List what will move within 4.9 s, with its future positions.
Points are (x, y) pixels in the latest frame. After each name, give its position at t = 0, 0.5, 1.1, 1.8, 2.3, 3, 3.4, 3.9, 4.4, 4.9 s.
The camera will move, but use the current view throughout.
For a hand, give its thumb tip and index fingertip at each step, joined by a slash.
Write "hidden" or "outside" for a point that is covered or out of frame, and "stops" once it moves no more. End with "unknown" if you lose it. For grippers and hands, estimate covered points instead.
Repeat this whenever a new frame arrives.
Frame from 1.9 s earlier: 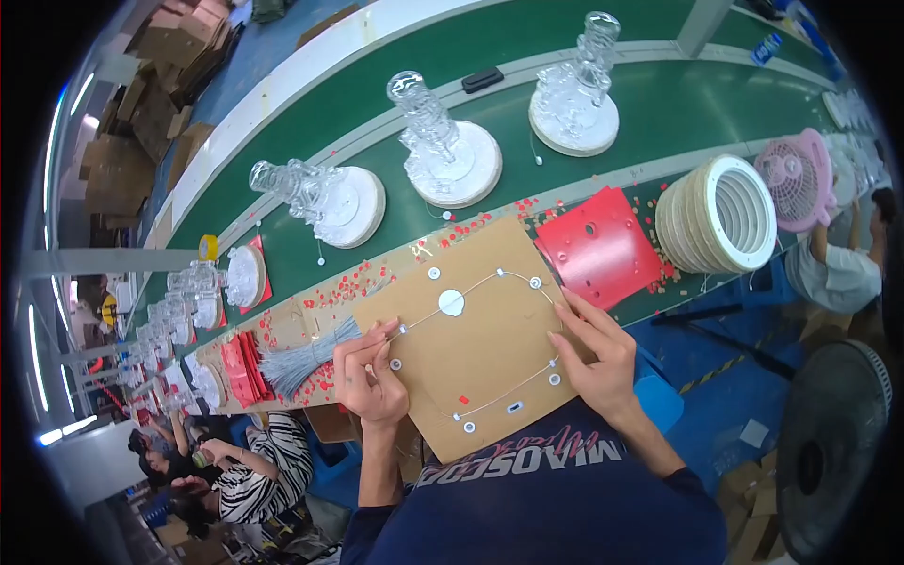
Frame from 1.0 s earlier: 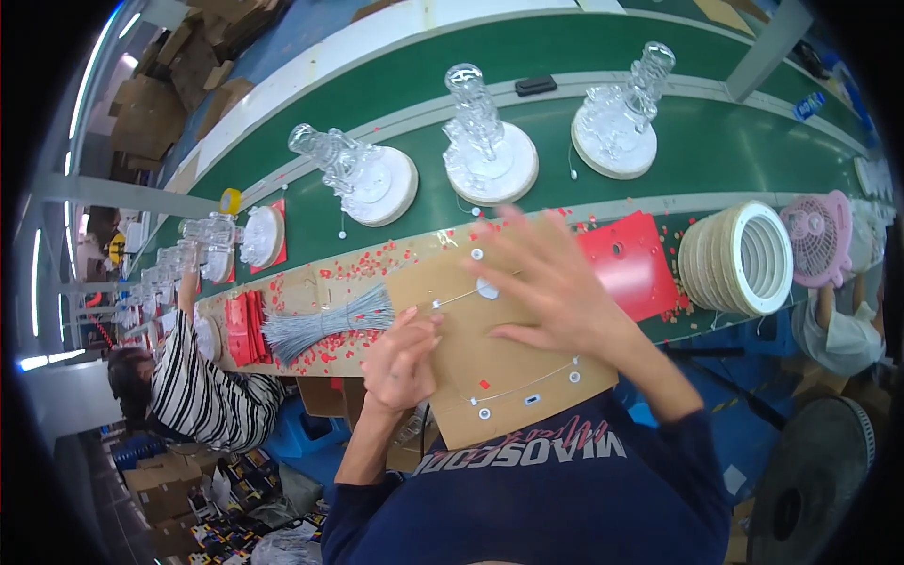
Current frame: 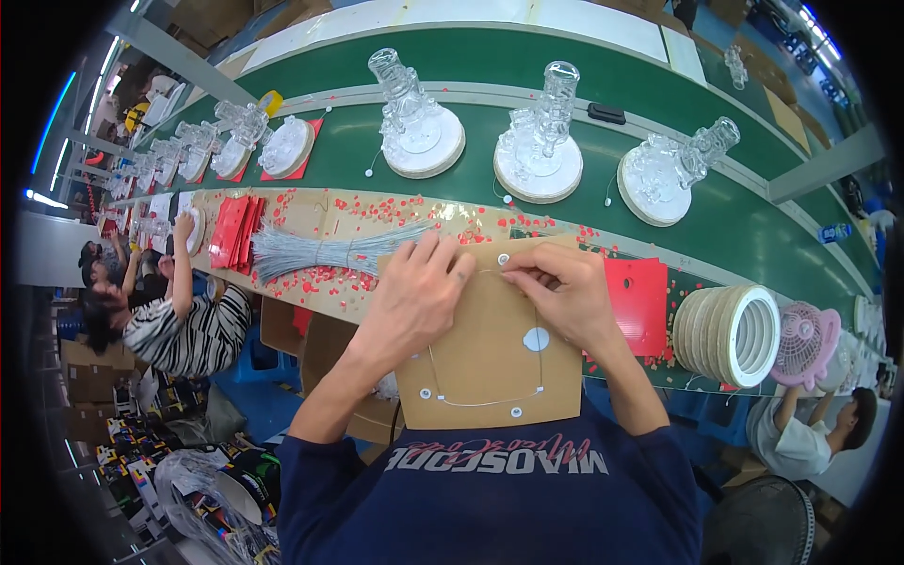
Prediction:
red and tan cardboard backing sheet: (487, 336) (496, 331) (499, 330) (508, 346) (503, 338) (519, 334) (524, 334) (531, 331) (534, 330) (536, 326)
thin silver wire tie: (541, 360) (554, 355) (556, 358) (565, 362) (571, 358) (577, 362) (580, 367) (589, 361) (594, 354) (594, 348)
left hand: (452, 284)/(456, 265) (480, 274)/(479, 266) (482, 278)/(488, 271) (494, 278)/(508, 260) (507, 297)/(505, 279) (518, 309)/(509, 297) (494, 288)/(521, 264) (504, 302)/(537, 273) (504, 313)/(541, 276) (503, 303)/(540, 270)
right hand: (510, 274)/(508, 263) (519, 272)/(515, 262) (516, 278)/(514, 265) (531, 275)/(525, 268) (535, 274)/(535, 268) (540, 279)/(538, 270) (533, 297)/(542, 280) (544, 282)/(559, 266) (546, 279)/(538, 230) (550, 264)/(539, 225)

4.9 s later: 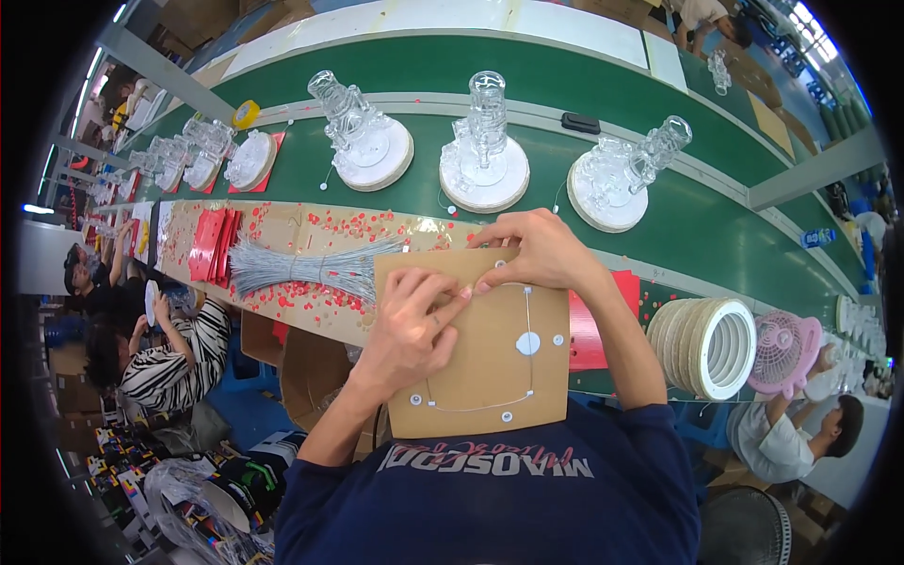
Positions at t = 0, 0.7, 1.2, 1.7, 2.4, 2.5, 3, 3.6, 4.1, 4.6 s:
red and tan cardboard backing sheet: (475, 343) (445, 316) (464, 300) (339, 105) (362, 161) stops
clear plastic castle toy with round white base: hidden hidden hidden (379, 110) (344, 140) stops
clear plastic castle toy with round white base: (362, 136) (362, 136) (362, 136) (239, 218) (270, 367) (304, 333) (566, 360) (469, 289) (469, 263) (452, 263)
thin silver wire tie: (531, 366) (502, 347) (528, 333) hidden hidden hidden hidden hidden hidden hidden
left hand: (438, 323)/(471, 292) (437, 263)/(435, 244) (343, 83)/(301, 76) (173, 255)/(170, 250) (179, 449)/(165, 413) (182, 404)/(181, 369) (467, 290)/(507, 300) (440, 353)/(439, 311) (414, 306)/(420, 271) (425, 367)/(419, 369)
right hand: (487, 282)/(478, 244) (472, 309)/(482, 273) (507, 363)/(523, 326) (411, 113)/(405, 81) (301, 185)/(308, 180) (331, 213)/(335, 211) (634, 366)/(660, 340) (533, 301)/(567, 274) (459, 377)/(456, 377) (432, 385)/(431, 375)

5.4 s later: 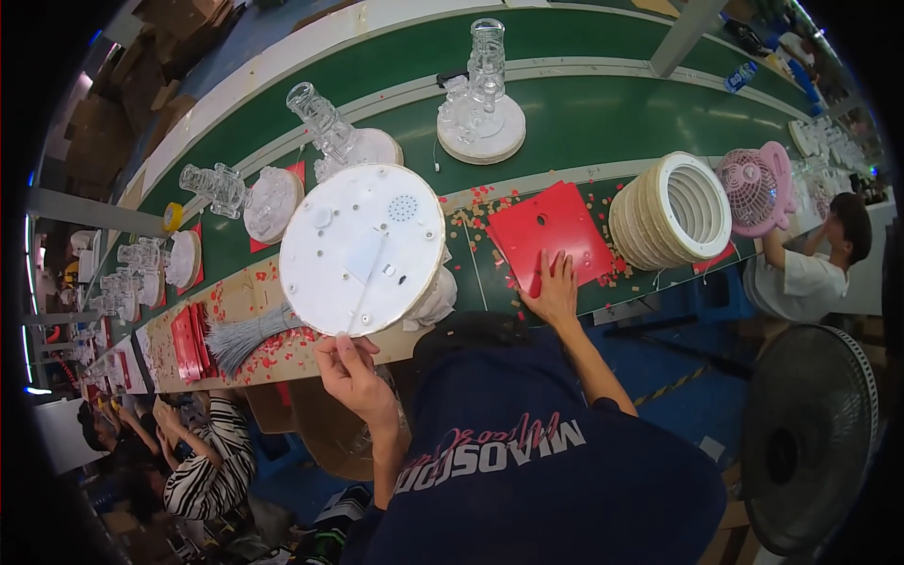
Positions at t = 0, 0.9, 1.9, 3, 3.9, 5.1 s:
red and tan cardboard backing sheet: (549, 239) (512, 88) (371, 268) (375, 262) (379, 268) (413, 290)
left hand: (337, 336)/(350, 341) (343, 337)/(356, 344) (332, 340)/(320, 326) (329, 319)/(310, 298) (328, 275)/(309, 240) (313, 274)/(303, 257)
right hand: (519, 290)/(546, 249) (624, 141)/(606, 139) (470, 243)/(459, 206) (456, 261)/(451, 207) (430, 308)/(394, 263) (494, 185)/(481, 176)

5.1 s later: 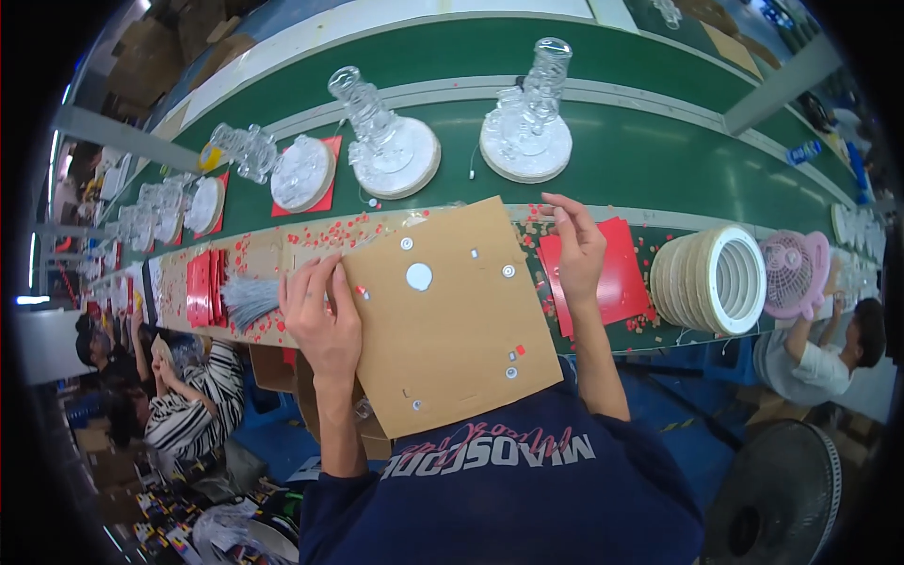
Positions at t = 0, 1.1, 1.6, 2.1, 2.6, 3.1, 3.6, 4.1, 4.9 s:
clear plastic castle toy with round white base: hidden (472, 336) (432, 310) (427, 304) (414, 305) hidden hidden hidden hidden
red and tan cardboard backing sheet: (446, 316) (441, 247) (427, 215) (423, 214) (450, 180) (426, 266) (429, 269) (426, 280) (430, 296)
left hand: (346, 275)/(338, 256) (387, 344)/(371, 294) (400, 357)/(339, 315) (399, 355)/(417, 371) (388, 345)/(408, 364) (338, 373)/(388, 364) (340, 330)/(318, 300) (371, 309)/(342, 267) (512, 361)/(477, 281)
right hand: (549, 217)/(538, 204) (514, 235)/(509, 200) (501, 206)/(495, 187) (494, 203)/(489, 187) (557, 197)/(540, 203) (496, 236)/(523, 252) (495, 242)/(529, 257) (495, 254)/(502, 210) (458, 248)/(443, 237)

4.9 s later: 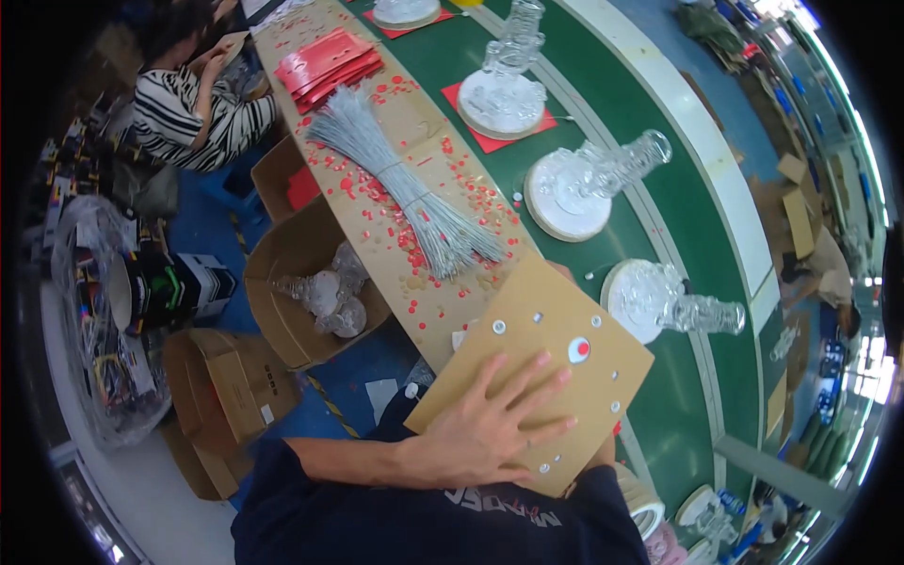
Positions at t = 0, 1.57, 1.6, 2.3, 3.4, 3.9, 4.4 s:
thin silver wire tie: hidden hidden hidden (620, 358) (650, 482) stops
left hand: (533, 481)/(581, 422) (549, 468)/(590, 417) (549, 468)/(589, 417) (510, 476)/(574, 411) (499, 458)/(552, 440) (504, 464)/(554, 441) (503, 465)/(553, 445)
right hand: (537, 323)/(539, 302) (497, 253)/(501, 249) (498, 254)/(501, 250) (643, 389)/(642, 382) (574, 472)/(578, 446) (575, 478)/(584, 449) (578, 476)/(584, 449)

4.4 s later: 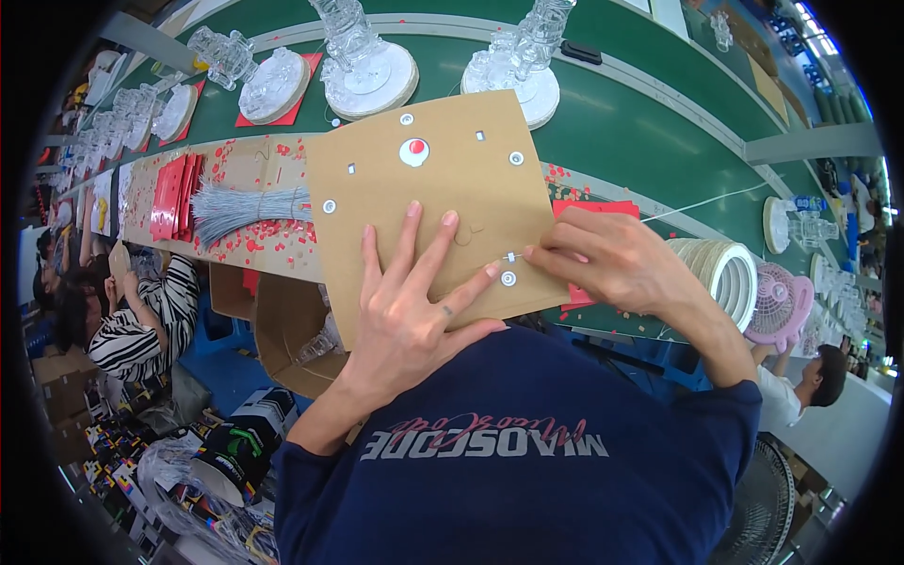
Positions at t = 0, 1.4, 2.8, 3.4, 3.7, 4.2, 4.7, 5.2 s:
red and tan cardboard backing sheet: (434, 220) (443, 217) (456, 225) (465, 222) (462, 218) (469, 224) stops
thin silver wire tie: (650, 218) (486, 269) (533, 276) (543, 277) (539, 272) (540, 281) (520, 288) (544, 289)
left hand: (488, 330)/(499, 270) (413, 287)/(399, 283) (399, 302)/(371, 208) (406, 303)/(373, 200) (403, 304)/(370, 201) (400, 327)/(369, 211) (399, 327)/(364, 211) (399, 311)/(368, 233)
right hand: (567, 278)/(537, 247) (523, 324)/(521, 245) (469, 320)/(424, 296) (478, 336)/(433, 289) (475, 329)/(443, 288) (468, 329)/(440, 291) (478, 323)/(447, 292) (471, 323)/(441, 297)

